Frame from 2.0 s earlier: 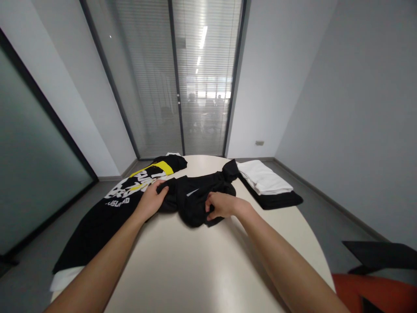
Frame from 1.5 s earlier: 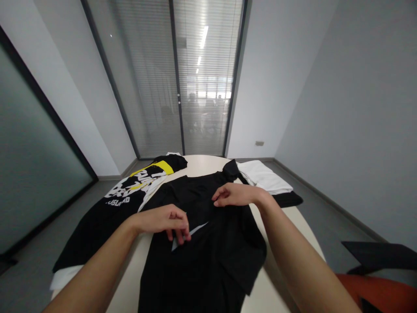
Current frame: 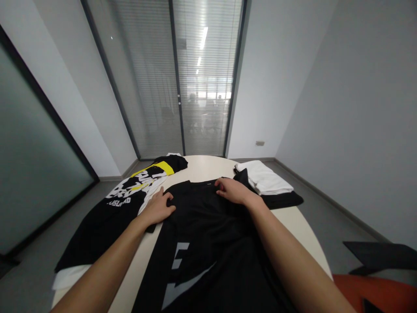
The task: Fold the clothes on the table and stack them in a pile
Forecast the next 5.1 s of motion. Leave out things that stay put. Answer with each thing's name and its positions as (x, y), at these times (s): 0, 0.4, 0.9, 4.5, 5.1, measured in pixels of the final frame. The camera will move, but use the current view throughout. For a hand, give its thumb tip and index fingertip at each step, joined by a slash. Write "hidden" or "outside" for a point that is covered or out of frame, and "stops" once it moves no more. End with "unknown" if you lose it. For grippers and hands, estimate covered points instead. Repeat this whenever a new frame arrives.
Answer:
left hand: (173, 205)/(172, 200) (167, 188)/(161, 174) (176, 197)/(170, 188) unknown
right hand: (219, 195)/(216, 188) (213, 205)/(212, 189) (206, 199)/(211, 187) (203, 202)/(203, 185) (197, 212)/(198, 191)

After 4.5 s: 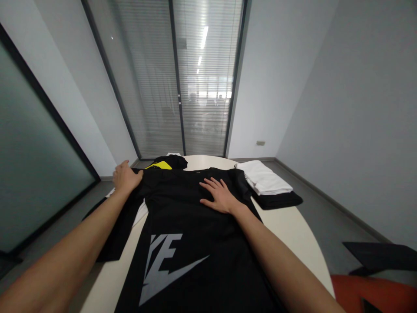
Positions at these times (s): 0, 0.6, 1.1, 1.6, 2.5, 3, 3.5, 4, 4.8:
black Nike T-shirt: (197, 230) (197, 231) (195, 229) (196, 229) (197, 229) (198, 229) (198, 232) (201, 234) (206, 228)
right hand: (201, 202)/(201, 184) (194, 211)/(196, 190) (198, 205)/(202, 188) unknown

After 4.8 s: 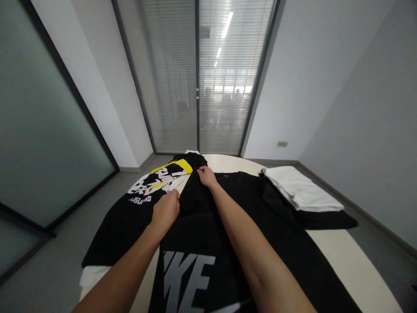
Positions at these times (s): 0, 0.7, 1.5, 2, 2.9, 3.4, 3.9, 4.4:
left hand: (176, 199)/(179, 199) (184, 203)/(186, 201) (179, 199)/(177, 197) (180, 204)/(182, 197) (194, 212)/(195, 198) (185, 201)/(186, 195) (186, 203)/(187, 197) (186, 199)/(186, 196)
right hand: (198, 171)/(197, 171) (195, 183)/(193, 177) (190, 211)/(192, 196) (190, 213)/(190, 199) (257, 183)/(261, 176) (267, 187)/(268, 183) (235, 203)/(240, 194) (238, 196)/(248, 188)

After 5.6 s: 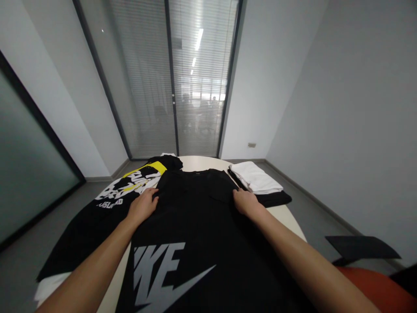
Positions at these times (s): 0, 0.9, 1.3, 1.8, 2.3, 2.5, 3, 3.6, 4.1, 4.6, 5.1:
black Nike T-shirt: (198, 233) (198, 232) (200, 230) (200, 231) (200, 231) (200, 232) (200, 230) (203, 230) (205, 229) (207, 229) (209, 229)
left hand: (157, 196)/(158, 190) (157, 196)/(158, 190) (158, 196)/(160, 190) (158, 195)/(160, 190) (158, 196)/(159, 190) (159, 196)/(160, 190) (161, 190)/(160, 185) (179, 202)/(179, 193) (177, 218)/(177, 211) (186, 218)/(192, 217) (180, 243)/(189, 244)
right hand: (239, 197)/(235, 195) (223, 175)/(217, 174) (224, 170)/(221, 171) (214, 176)/(219, 175) (207, 181)/(216, 175) (206, 180)/(214, 176) (171, 199)/(171, 191) (181, 184)/(183, 178) (182, 191)/(180, 185) (186, 189)/(183, 182) (186, 190)/(182, 184)

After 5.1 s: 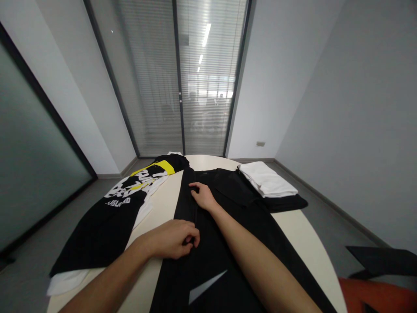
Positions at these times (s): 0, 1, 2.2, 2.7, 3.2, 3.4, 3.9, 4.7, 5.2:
left hand: (187, 248)/(196, 250) (187, 293)/(190, 289) outside outside unknown
right hand: (192, 191)/(189, 185) (196, 197)/(195, 193) (197, 193)/(196, 193) (197, 194)/(196, 194) (197, 194)/(196, 193) (193, 198)/(196, 192) (196, 200)/(194, 194) stops

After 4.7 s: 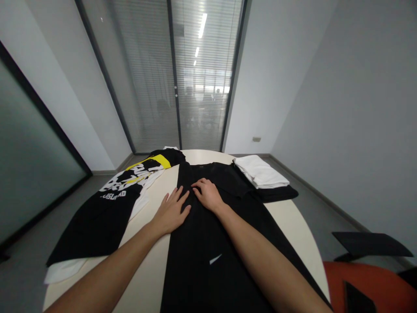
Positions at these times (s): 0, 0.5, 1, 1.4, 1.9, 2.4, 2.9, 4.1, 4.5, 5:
black Nike T-shirt: (214, 226) (215, 226) (214, 226) (208, 227) (205, 227) (203, 228) (200, 228) (195, 225) (195, 223) (198, 219)
left hand: (189, 206)/(189, 192) (190, 205)/(187, 191) (193, 211)/(192, 194) (187, 212)/(185, 195) (183, 213)/(184, 194) (182, 213)/(186, 195) unknown
right hand: (194, 188)/(191, 186) (193, 190)/(190, 185) (209, 179)/(210, 174) (230, 182)/(235, 178) (229, 178)/(232, 178) (216, 175)/(218, 169) (197, 186)/(203, 178) (201, 184)/(198, 181) (200, 193)/(198, 184) (207, 192)/(207, 186)

